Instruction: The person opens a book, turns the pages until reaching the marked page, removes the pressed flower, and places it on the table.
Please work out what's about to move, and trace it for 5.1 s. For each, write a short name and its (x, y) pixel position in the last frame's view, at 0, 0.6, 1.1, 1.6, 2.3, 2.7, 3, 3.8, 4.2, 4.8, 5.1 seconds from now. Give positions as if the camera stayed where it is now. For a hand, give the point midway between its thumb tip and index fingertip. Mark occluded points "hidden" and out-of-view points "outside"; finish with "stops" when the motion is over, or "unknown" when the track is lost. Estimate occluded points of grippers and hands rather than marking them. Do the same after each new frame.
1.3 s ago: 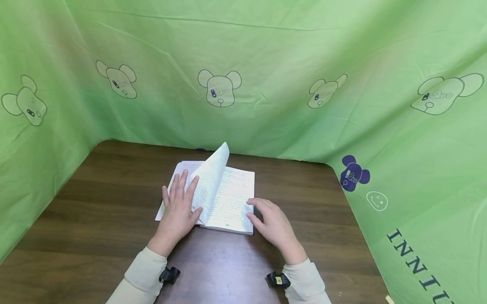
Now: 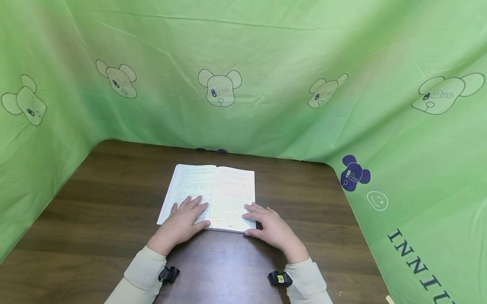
left hand: (220, 213) (224, 217) (230, 223) (229, 221) (227, 208) (220, 196) (214, 194) (223, 209) (222, 211) (232, 217) (234, 220)
right hand: (257, 224) (262, 227) (262, 218) (263, 211) (265, 208) (254, 219) (253, 223) (255, 223) (259, 225) (262, 226) (262, 220)

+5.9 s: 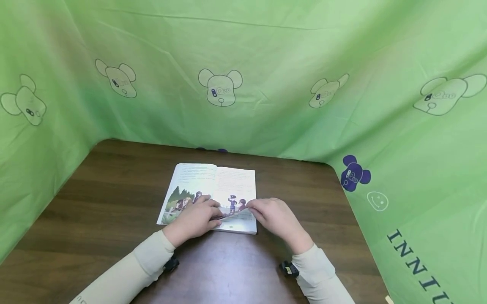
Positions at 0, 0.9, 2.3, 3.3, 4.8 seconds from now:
left hand: (235, 219) (226, 195) (218, 212) (230, 220) (215, 193)
right hand: (261, 208) (263, 204) (263, 227) (261, 210) (258, 225)

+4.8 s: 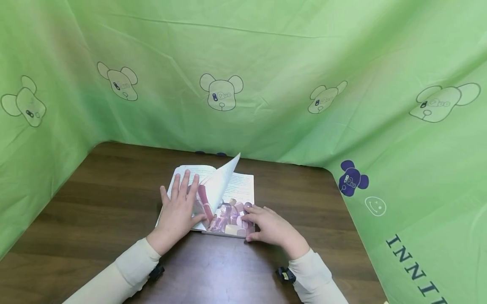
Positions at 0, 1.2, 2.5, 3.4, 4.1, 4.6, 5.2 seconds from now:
left hand: (214, 196) (218, 216) (223, 228) (222, 224) (209, 202) (204, 195) (209, 208)
right hand: (257, 229) (258, 229) (259, 215) (266, 203) (258, 229) stops

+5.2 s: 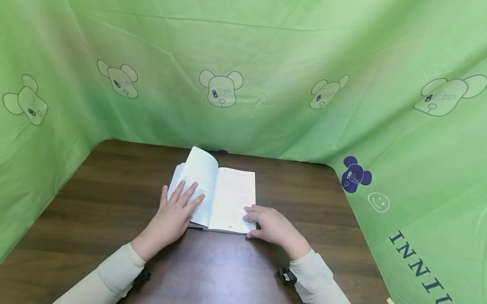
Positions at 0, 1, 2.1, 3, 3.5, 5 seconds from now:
left hand: (210, 205) (216, 218) (231, 224) (220, 194) (221, 199) (222, 216)
right hand: (259, 227) (264, 228) (262, 210) (256, 223) (256, 226) (264, 227)

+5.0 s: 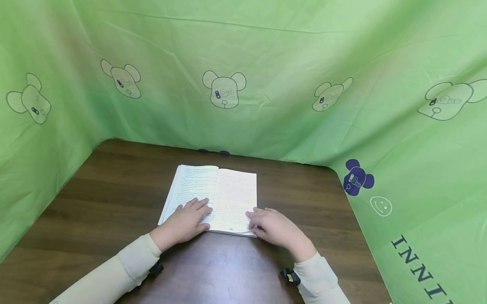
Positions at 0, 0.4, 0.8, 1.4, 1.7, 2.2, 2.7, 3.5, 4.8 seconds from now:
left hand: (224, 218) (226, 219) (231, 223) (230, 220) (231, 220) (227, 208) (221, 194) (223, 206) (223, 215)
right hand: (265, 229) (263, 219) (262, 214) (270, 207) (272, 208) (265, 219) (261, 225) (260, 228) (263, 230)

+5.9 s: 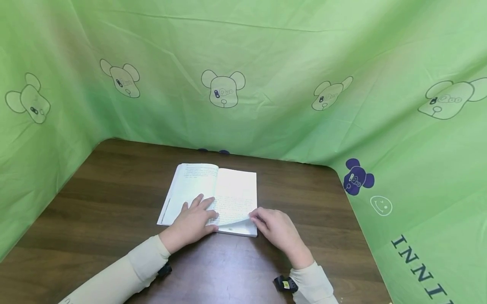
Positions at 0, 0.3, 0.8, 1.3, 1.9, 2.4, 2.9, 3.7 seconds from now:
left hand: (231, 222) (230, 220) (228, 204) (226, 201) (224, 207) (220, 212) (222, 212) (231, 224)
right hand: (264, 218) (269, 209) (261, 224) (260, 230) (260, 229) (261, 228) (264, 230) (264, 220)

